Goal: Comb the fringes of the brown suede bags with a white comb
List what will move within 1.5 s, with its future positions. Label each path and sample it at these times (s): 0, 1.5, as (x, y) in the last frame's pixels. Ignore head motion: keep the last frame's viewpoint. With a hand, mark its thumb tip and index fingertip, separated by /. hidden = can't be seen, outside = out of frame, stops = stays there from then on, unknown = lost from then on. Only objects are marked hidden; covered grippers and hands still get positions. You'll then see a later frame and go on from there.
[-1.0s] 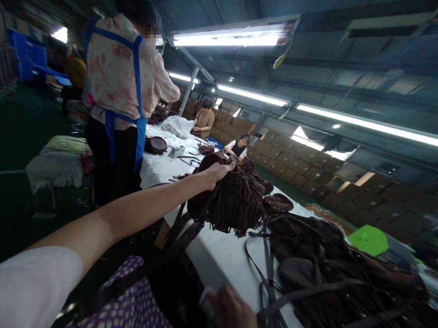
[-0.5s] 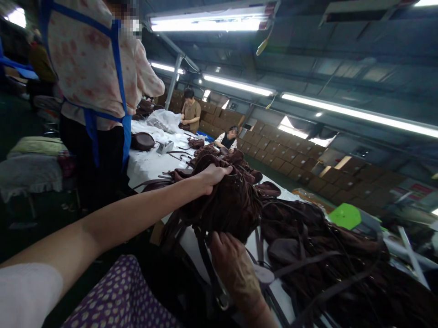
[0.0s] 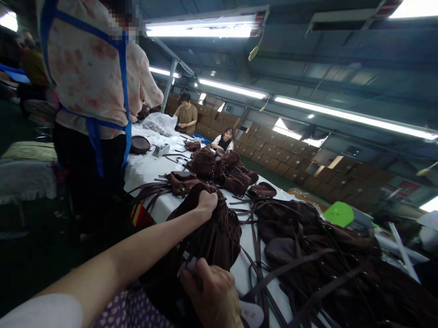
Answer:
brown suede fringed bag: (205, 232) (208, 192)
left hand: (218, 188)/(218, 193) (211, 173)/(210, 172)
right hand: (186, 271)/(193, 280) (200, 292)/(200, 301)

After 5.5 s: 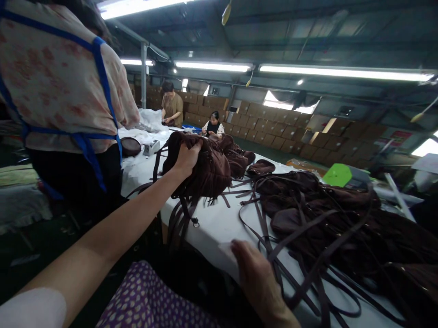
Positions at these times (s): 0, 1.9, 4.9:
brown suede fringed bag: (198, 168) (200, 153) (199, 154)
brown suede fringed bag: (298, 233) (298, 233) (327, 235)
white comb: (227, 251) (222, 276) hidden
left hand: (205, 140)/(204, 139) (199, 122)/(190, 119) (296, 229)/(287, 224)
right hand: (235, 251)/(228, 251) (242, 263)/(233, 256) unknown

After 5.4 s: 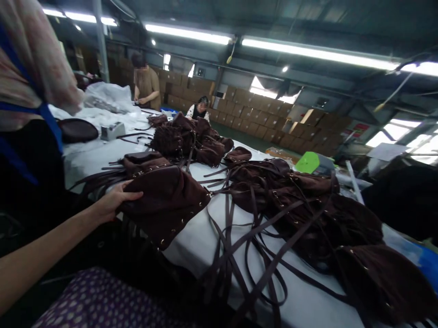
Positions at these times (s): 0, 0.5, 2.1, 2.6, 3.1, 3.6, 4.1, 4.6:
brown suede fringed bag: (164, 202) (53, 276) outside (51, 323) outside outside outside outside
white comb: hidden (159, 318) outside outside outside (174, 290) (155, 292) (137, 294)
left hand: (145, 194)/(146, 185) outside outside (55, 284)/(56, 271) (68, 300)/(72, 292) (36, 295)/(38, 286) (13, 303)/(13, 294) outside/(44, 321)

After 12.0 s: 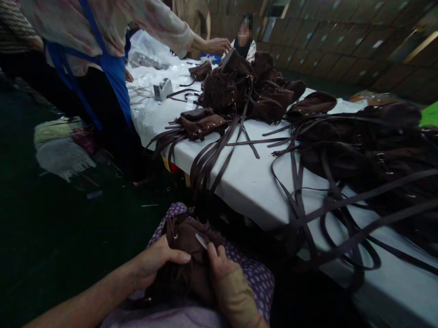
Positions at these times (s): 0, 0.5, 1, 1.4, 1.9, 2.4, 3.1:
brown suede fringed bag: (186, 260) (195, 266) (195, 271) (194, 260) (189, 262) (191, 260) (183, 270)
white comb: (202, 242) (226, 251) (255, 254) (235, 238) (219, 249) (264, 244) (205, 263)
left hand: (191, 257)/(195, 234) (191, 241)/(192, 235) (183, 253)/(179, 234) (190, 251)/(184, 228) (183, 231)/(184, 225) (181, 227)/(186, 227) (178, 227)/(187, 225)
right hand: (221, 258)/(208, 244) (234, 267)/(227, 251) (255, 237)/(249, 244) (246, 255)/(235, 244) (231, 262)/(225, 255) (259, 251)/(251, 251) (224, 273)/(212, 262)

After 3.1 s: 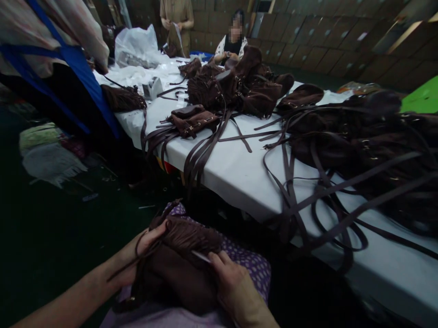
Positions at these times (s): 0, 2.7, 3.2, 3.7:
white comb: (203, 258) hidden hidden (202, 225)

